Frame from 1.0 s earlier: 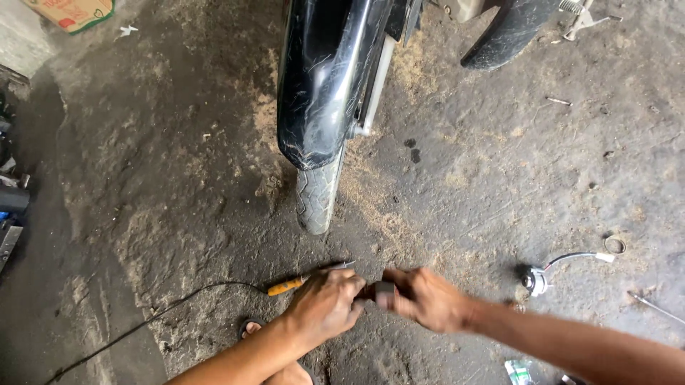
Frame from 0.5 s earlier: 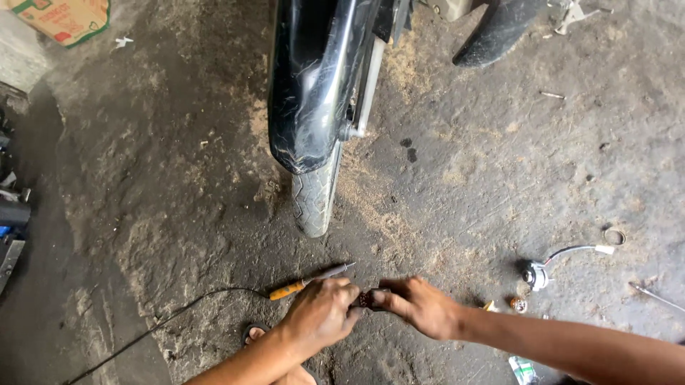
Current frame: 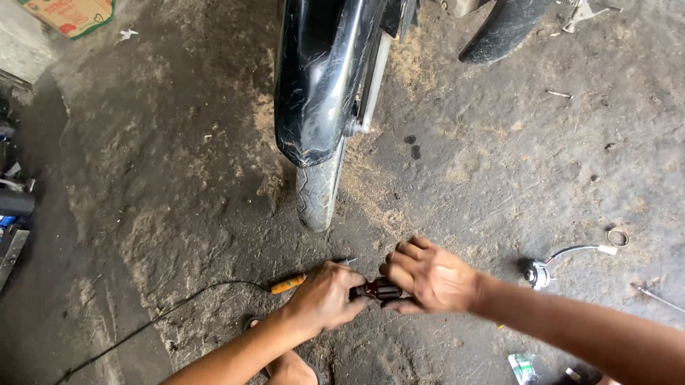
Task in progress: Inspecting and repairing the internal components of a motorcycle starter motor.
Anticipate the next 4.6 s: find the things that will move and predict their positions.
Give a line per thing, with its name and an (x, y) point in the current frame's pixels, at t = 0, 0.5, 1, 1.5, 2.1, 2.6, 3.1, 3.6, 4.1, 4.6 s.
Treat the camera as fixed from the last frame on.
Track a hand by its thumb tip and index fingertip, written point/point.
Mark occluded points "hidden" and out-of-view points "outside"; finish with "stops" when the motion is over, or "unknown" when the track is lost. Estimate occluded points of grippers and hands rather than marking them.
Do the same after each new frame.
left hand: (359, 298)/(361, 288) (361, 300)/(361, 293) (363, 285)/(357, 282) (361, 285)/(360, 276) (361, 294)/(361, 284) (360, 293)/(358, 287) (367, 297)/(365, 284) (366, 307)/(358, 297) (359, 299)/(356, 290) (361, 301)/(356, 299)
right hand: (384, 291)/(388, 270) (384, 299)/(392, 276) (377, 290)/(383, 285) (382, 282)/(387, 285) (377, 293)/(387, 279) (380, 286)/(386, 293) (388, 301)/(392, 277) (386, 306)/(384, 283) (378, 290)/(383, 304) (380, 292)/(387, 283)

